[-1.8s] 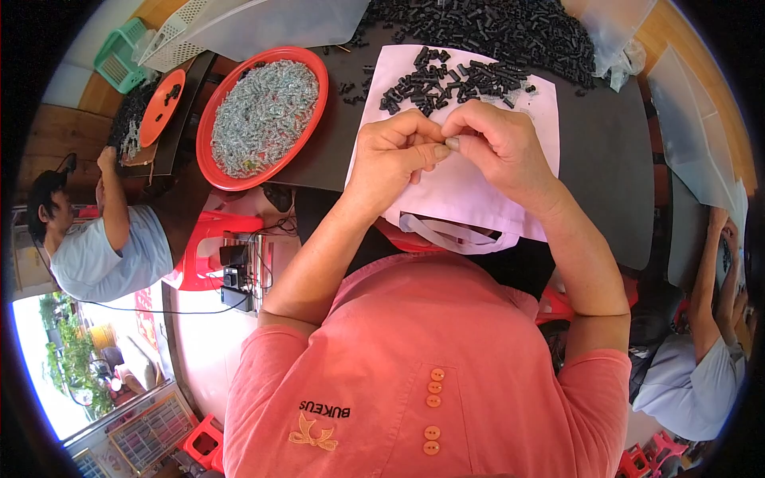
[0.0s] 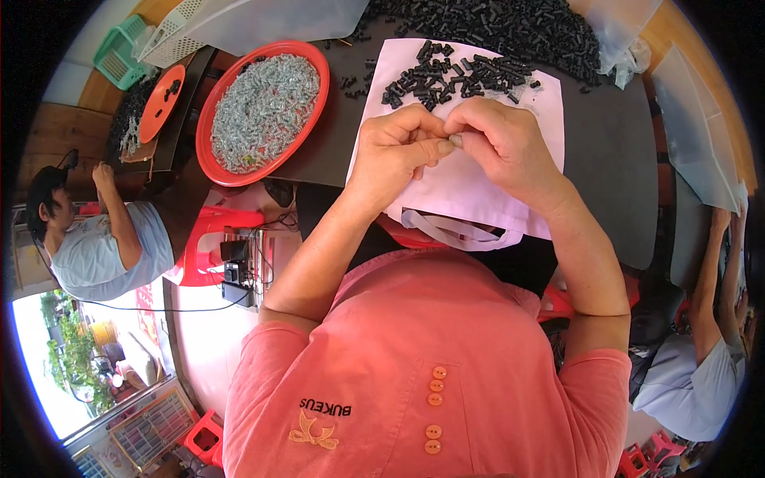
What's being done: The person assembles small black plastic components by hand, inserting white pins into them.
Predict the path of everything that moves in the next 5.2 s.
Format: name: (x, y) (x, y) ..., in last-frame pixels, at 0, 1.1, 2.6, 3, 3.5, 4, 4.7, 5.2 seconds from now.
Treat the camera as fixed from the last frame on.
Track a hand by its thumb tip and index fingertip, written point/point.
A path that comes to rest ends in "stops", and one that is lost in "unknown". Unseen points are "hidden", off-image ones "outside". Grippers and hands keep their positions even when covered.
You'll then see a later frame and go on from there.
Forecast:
small black plastic clip: (448, 136) (451, 138) (448, 138) (451, 137) (440, 127) (436, 124) (452, 122) (449, 109)
left hand: (451, 146)/(447, 139) (453, 145)/(447, 142) (445, 138)/(446, 134) (437, 134)/(443, 130) (426, 124)/(432, 117) (424, 122)/(430, 113) (444, 123)/(448, 124) (443, 116)/(445, 117)
right hand: (465, 133)/(459, 128) (465, 137)/(457, 128) (466, 128)/(458, 123) (472, 124)/(465, 117) (469, 120)/(464, 112) (455, 123)/(456, 116) (460, 114)/(462, 112) (461, 118)/(457, 106)

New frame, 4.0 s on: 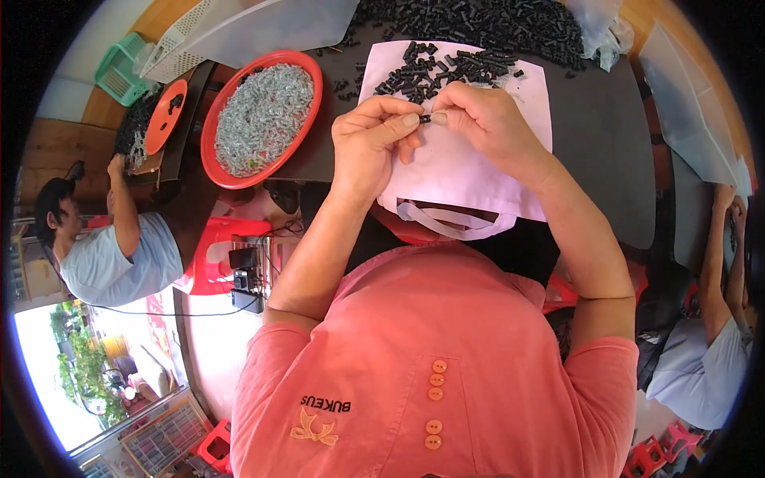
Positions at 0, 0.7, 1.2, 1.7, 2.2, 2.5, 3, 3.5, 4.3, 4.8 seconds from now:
small black plastic clip: (424, 118) (439, 115) (435, 102) (445, 102) (446, 123) hidden hidden hidden hidden hidden
left hand: (413, 117)/(418, 108) (431, 116)/(435, 117) (430, 110)/(433, 111) (442, 109)/(445, 114) (447, 121)/(447, 129) outside (475, 101)/(483, 93) (456, 109)/(460, 99) (433, 112)/(434, 106) (425, 105)/(429, 87)
right hand: (443, 115)/(443, 109) (445, 106)/(448, 104) (447, 110)/(442, 99) (445, 118)/(445, 94) (441, 138)/(449, 117) (484, 71)/(489, 46) (522, 44)/(523, 33) (504, 50)/(500, 46) (476, 78)/(477, 73) (471, 89)/(465, 80)

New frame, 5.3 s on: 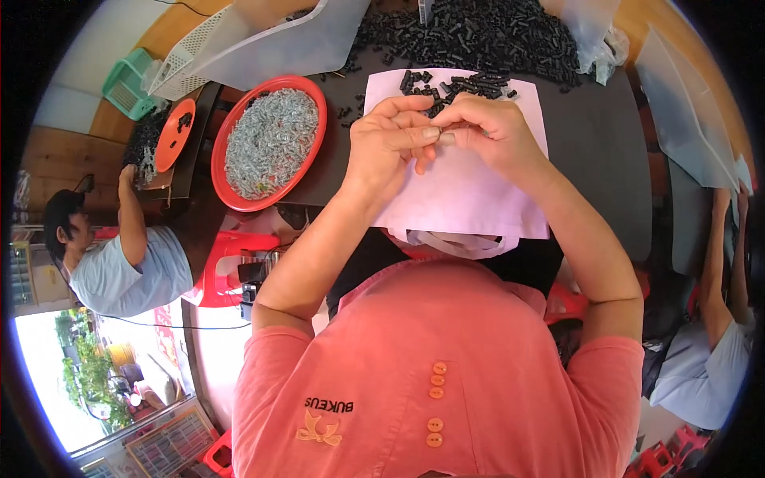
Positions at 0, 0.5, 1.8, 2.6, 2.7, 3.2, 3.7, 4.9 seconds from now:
left hand: (433, 126)/(428, 106) (421, 116)/(420, 108) (442, 139)/(439, 135) (441, 141)/(436, 147) (440, 140)/(436, 146) (436, 132)/(437, 139) (440, 143)/(438, 137) (441, 137)/(439, 136)
right hand: (450, 134)/(442, 126) (459, 115)/(454, 107) (454, 129)/(456, 132) (452, 135)/(454, 140) (452, 135)/(454, 140) (453, 134)/(458, 130) (454, 136)/(458, 138) (463, 128)/(464, 126)

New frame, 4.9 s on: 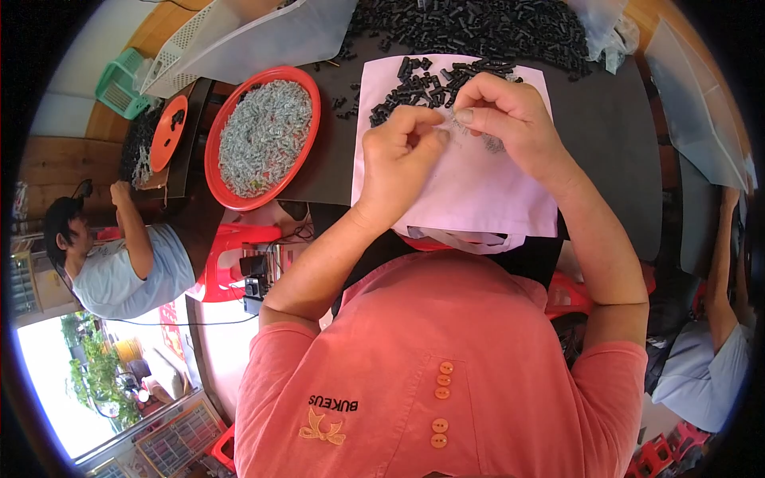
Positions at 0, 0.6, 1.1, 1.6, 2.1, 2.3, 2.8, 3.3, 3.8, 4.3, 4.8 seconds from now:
small black plastic component: hidden hidden hidden (445, 99) (448, 115) (446, 120) (442, 122) (437, 129) (433, 120) (437, 129) (437, 133)
small silvery spring pin: (454, 116) (450, 115) (453, 105) (459, 99) (453, 109) (451, 114) (447, 118) (443, 126) (441, 126) (443, 127) hidden
left hand: (442, 128)/(440, 127) (439, 113)/(449, 125) (423, 83)/(412, 78) (441, 108)/(434, 102) (447, 122)/(447, 114) (446, 126)/(444, 117) (442, 130)/(437, 120) (441, 135)/(437, 123) (428, 125)/(431, 119) (435, 136)/(434, 129) (435, 138)/(436, 134)
right hand: (466, 118)/(467, 116) (462, 119)/(459, 111) (471, 107)/(464, 100) (469, 103)/(468, 96) (461, 107)/(460, 101) (466, 115)/(461, 108) (465, 115)/(458, 110) (458, 124)/(453, 117) (453, 126)/(453, 120) (459, 125)/(453, 117) (459, 131)/(446, 124)

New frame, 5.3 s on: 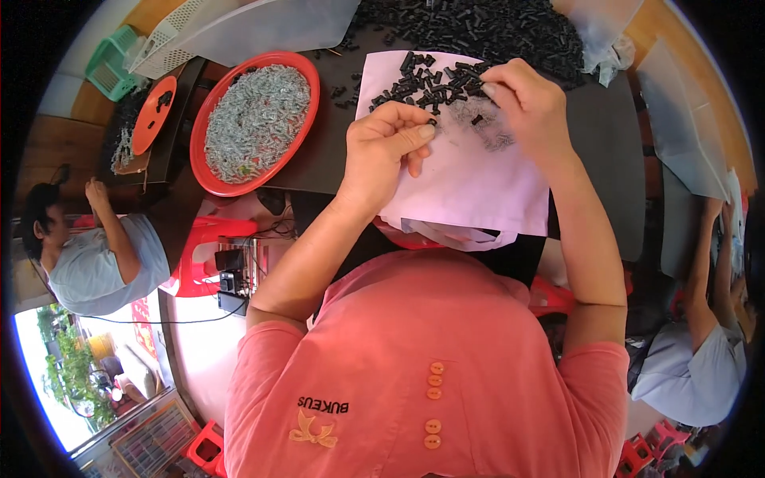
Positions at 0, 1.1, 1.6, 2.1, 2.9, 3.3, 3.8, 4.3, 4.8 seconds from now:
small black plastic component: (432, 122) (431, 117) (431, 122) (432, 123) (435, 132) (435, 133) (435, 135) (437, 144) (436, 146)
small black plastic component: (477, 119) (473, 113) (475, 114) (472, 112) (449, 128) (444, 130) (443, 132) (443, 141) (443, 141)
left hand: (427, 128)/(430, 122) (428, 123)/(428, 117) (428, 127)/(429, 121) (427, 129)/(429, 122) (433, 137)/(433, 130) (434, 138)/(433, 131) (438, 143)/(435, 135) (440, 150)/(439, 142) (438, 155)/(433, 149)
right hand: (493, 90)/(488, 80) (487, 110)/(479, 106) (489, 113)/(478, 107) (483, 114)/(477, 107) (459, 132)/(456, 123) (461, 130)/(452, 123) (458, 131)/(449, 124) (456, 142)/(452, 134) (450, 147)/(449, 138)

